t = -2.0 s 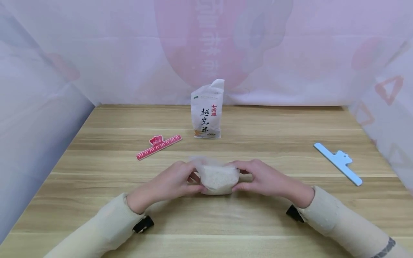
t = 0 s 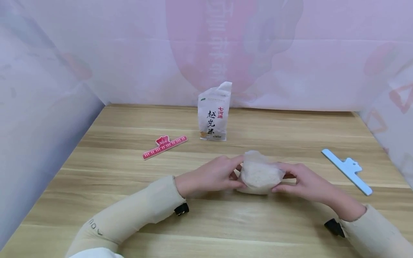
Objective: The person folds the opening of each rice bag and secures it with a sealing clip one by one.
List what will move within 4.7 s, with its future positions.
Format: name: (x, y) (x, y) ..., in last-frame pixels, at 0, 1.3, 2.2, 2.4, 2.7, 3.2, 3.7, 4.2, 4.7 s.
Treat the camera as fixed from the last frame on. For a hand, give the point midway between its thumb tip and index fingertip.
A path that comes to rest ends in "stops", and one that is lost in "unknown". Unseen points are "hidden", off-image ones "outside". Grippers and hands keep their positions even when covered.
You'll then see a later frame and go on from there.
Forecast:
left hand: (242, 177) (250, 160) (253, 154) (252, 155) (253, 152) (254, 154) (253, 154) (254, 154) (255, 159)
right hand: (262, 182) (265, 167) (270, 164) (270, 165) (272, 166) (272, 168) (272, 169) (266, 165) (266, 165)

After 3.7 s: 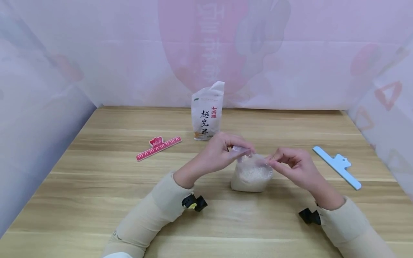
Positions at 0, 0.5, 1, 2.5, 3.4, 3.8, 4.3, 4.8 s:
right hand: (265, 166) (260, 162) (259, 162) (248, 153) (247, 155) (246, 156) (251, 160) (253, 161)

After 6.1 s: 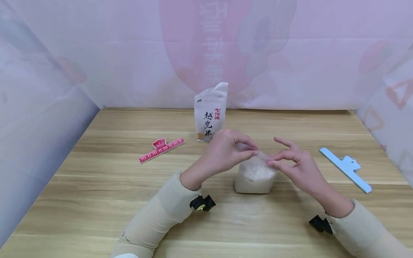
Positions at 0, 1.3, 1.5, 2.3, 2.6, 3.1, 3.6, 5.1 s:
blue sealing clip: (347, 168) (347, 168) (347, 168) (347, 168) (347, 168) (345, 168) (345, 166) (317, 140)
right hand: (262, 163) (308, 147) (319, 142) (339, 149) (341, 155) (341, 160) (341, 156) (319, 139)

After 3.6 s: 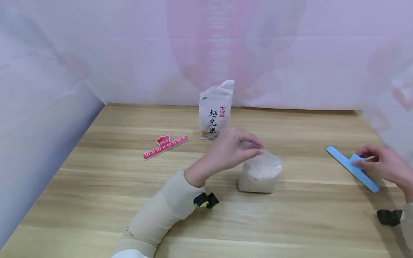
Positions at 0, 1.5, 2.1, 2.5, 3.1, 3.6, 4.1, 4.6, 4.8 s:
blue sealing clip: (353, 168) (334, 139) (313, 154) (306, 165) (302, 169) (298, 167) (296, 165) (296, 161) (295, 160)
right hand: (347, 157) (325, 139) (307, 150) (300, 161) (298, 164) (294, 163) (290, 163) (288, 162) (287, 161)

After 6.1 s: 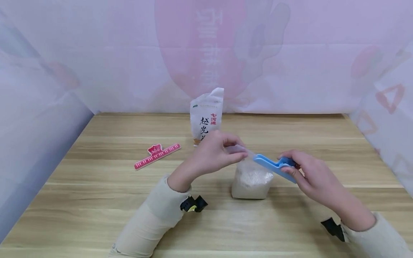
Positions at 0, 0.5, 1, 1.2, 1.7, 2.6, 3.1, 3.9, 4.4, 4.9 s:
blue sealing clip: (277, 167) (271, 164) (271, 163) (271, 163) (267, 161) (254, 155) (256, 156) stops
left hand: (240, 156) (241, 156) (232, 154) (232, 153) (234, 154) (235, 156) (234, 156) (235, 155) (230, 156) (229, 174)
right hand: (274, 163) (270, 160) (268, 159) (268, 160) (266, 159) (253, 153) (255, 153) (260, 165) (258, 171) (260, 176)

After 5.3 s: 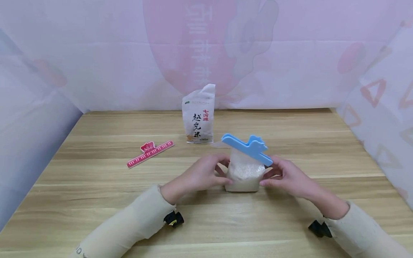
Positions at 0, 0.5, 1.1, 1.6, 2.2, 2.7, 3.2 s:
clear plastic bag of rice: (245, 171) (244, 172) (249, 166) (252, 160) (255, 150) (255, 144) (256, 137)
blue sealing clip: (249, 148) (249, 148) (253, 143) (257, 137) (261, 127) (261, 121) (262, 116)
left hand: (228, 173) (229, 172) (233, 169) (236, 164) (239, 153) (240, 146) (241, 139)
right hand: (253, 172) (252, 173) (256, 169) (259, 163) (261, 155) (261, 148) (261, 142)

